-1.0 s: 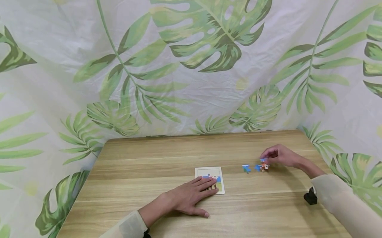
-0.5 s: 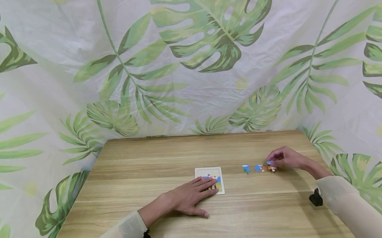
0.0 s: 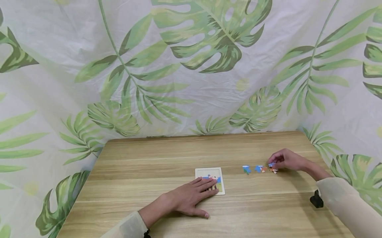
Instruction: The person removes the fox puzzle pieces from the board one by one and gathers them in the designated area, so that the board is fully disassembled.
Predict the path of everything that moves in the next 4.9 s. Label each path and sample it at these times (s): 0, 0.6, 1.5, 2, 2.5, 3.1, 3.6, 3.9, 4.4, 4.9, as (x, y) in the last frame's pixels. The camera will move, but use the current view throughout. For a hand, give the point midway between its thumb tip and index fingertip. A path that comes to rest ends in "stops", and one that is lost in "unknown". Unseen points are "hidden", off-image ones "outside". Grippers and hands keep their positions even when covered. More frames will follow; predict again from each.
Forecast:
right hand: (263, 165) (262, 166) (262, 165) (259, 163) (248, 160) (230, 162) (213, 166) (206, 169) (198, 174) (197, 176)

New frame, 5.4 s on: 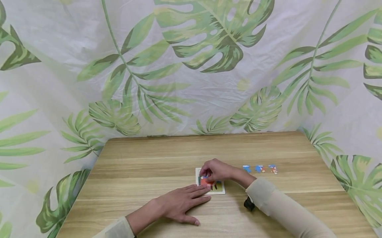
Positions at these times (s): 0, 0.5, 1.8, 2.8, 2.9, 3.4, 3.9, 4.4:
dark green and orange puzzle piece: (202, 180) (203, 180) (205, 177) (220, 172) (223, 172) (235, 173) (245, 176) (249, 179)
right hand: (197, 177) (197, 177) (198, 173) (214, 169) (216, 169) (228, 169) (238, 173) (242, 175)

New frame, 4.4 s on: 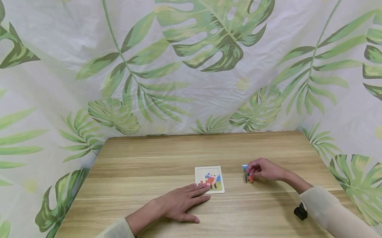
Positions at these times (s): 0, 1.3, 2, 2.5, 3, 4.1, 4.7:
right hand: (241, 175) (242, 176) (234, 173) (219, 172) (208, 172) (204, 176) (205, 176)

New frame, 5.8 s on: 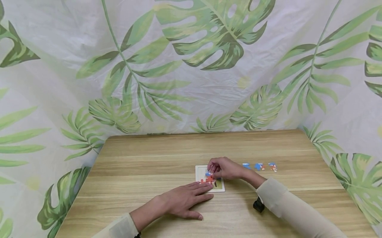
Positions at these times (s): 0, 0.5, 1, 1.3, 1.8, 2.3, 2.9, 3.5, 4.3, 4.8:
orange and blue fox-body puzzle piece: (209, 177) (210, 176) (211, 174) (214, 173) (218, 172) (227, 171) (237, 171) (251, 171) (263, 175) (265, 177)
right hand: (203, 173) (204, 171) (205, 169) (207, 168) (211, 166) (220, 165) (230, 166) (243, 166) (254, 170) (256, 172)

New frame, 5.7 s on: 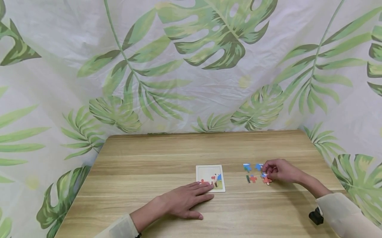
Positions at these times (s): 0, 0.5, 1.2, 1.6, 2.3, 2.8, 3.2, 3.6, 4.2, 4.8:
right hand: (256, 174) (256, 174) (249, 171) (231, 170) (211, 173) (210, 176) (210, 176) (209, 175) (209, 173) (212, 173)

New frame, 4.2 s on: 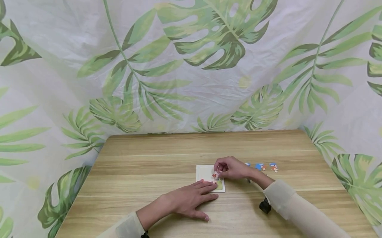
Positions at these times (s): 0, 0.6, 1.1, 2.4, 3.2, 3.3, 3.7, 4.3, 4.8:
white, orange and blue fox-chest puzzle piece: (217, 175) (219, 175) (224, 174) (245, 171) (259, 172) (260, 172) (266, 173) (272, 175) (277, 179)
right hand: (209, 173) (212, 173) (216, 172) (236, 170) (250, 170) (252, 170) (257, 171) (264, 173) (268, 175)

